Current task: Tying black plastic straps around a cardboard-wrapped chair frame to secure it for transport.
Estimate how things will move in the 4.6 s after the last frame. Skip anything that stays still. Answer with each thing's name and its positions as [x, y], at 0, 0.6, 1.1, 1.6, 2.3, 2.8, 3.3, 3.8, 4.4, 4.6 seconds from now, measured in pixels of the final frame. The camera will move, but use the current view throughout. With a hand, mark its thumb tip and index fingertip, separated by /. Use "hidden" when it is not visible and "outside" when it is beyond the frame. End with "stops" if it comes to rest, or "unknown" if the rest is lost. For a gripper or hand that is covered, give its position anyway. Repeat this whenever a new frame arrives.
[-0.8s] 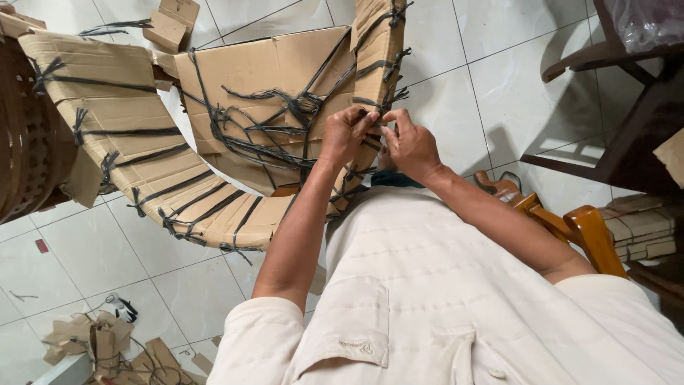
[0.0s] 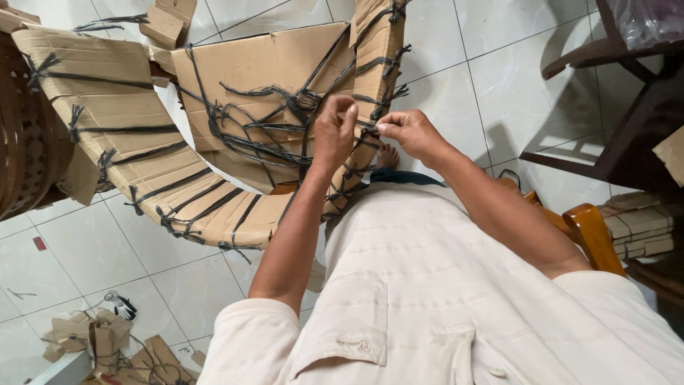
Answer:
black plastic strap: [370, 127] [372, 122] [383, 126] [381, 114] [375, 117] [369, 112] [370, 113] [366, 115] [368, 119] [369, 122]
left hand: [357, 109]/[354, 102] [372, 127]/[366, 129] [377, 115]/[383, 121] [383, 125]/[387, 118] [381, 122]/[383, 121] [370, 115]/[365, 103] [376, 125]/[361, 94] [377, 128]/[363, 102] [376, 127]/[373, 116] [375, 126]/[372, 123]
right hand: [380, 126]/[374, 125] [385, 119]/[383, 120] [422, 131]/[423, 143] [388, 110]/[392, 121] [387, 114]/[378, 113] [378, 122]/[380, 120] [380, 117]/[382, 116] [379, 122]/[373, 117] [381, 119]/[379, 121] [382, 122]/[379, 124]

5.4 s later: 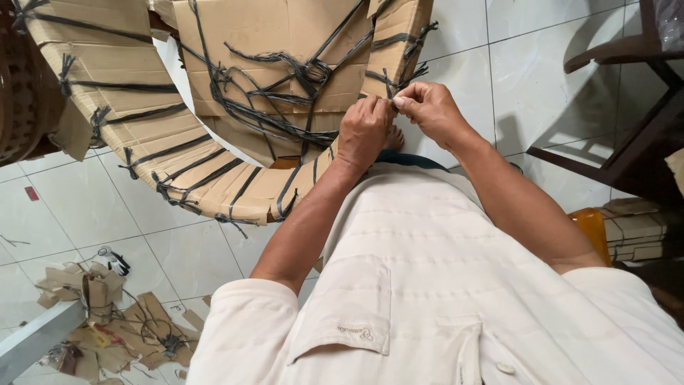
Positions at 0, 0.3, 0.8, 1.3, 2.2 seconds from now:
black plastic strap: [390, 101] [392, 105] [368, 108] hidden hidden
left hand: [388, 108]/[383, 107] [374, 109]/[373, 106] [344, 211]/[343, 222] [258, 277]/[260, 272] [169, 305]/[180, 300]
right hand: [396, 101]/[395, 101] [411, 101]/[410, 105] [462, 197]/[465, 203] [361, 217]/[362, 210] [123, 237]/[136, 248]

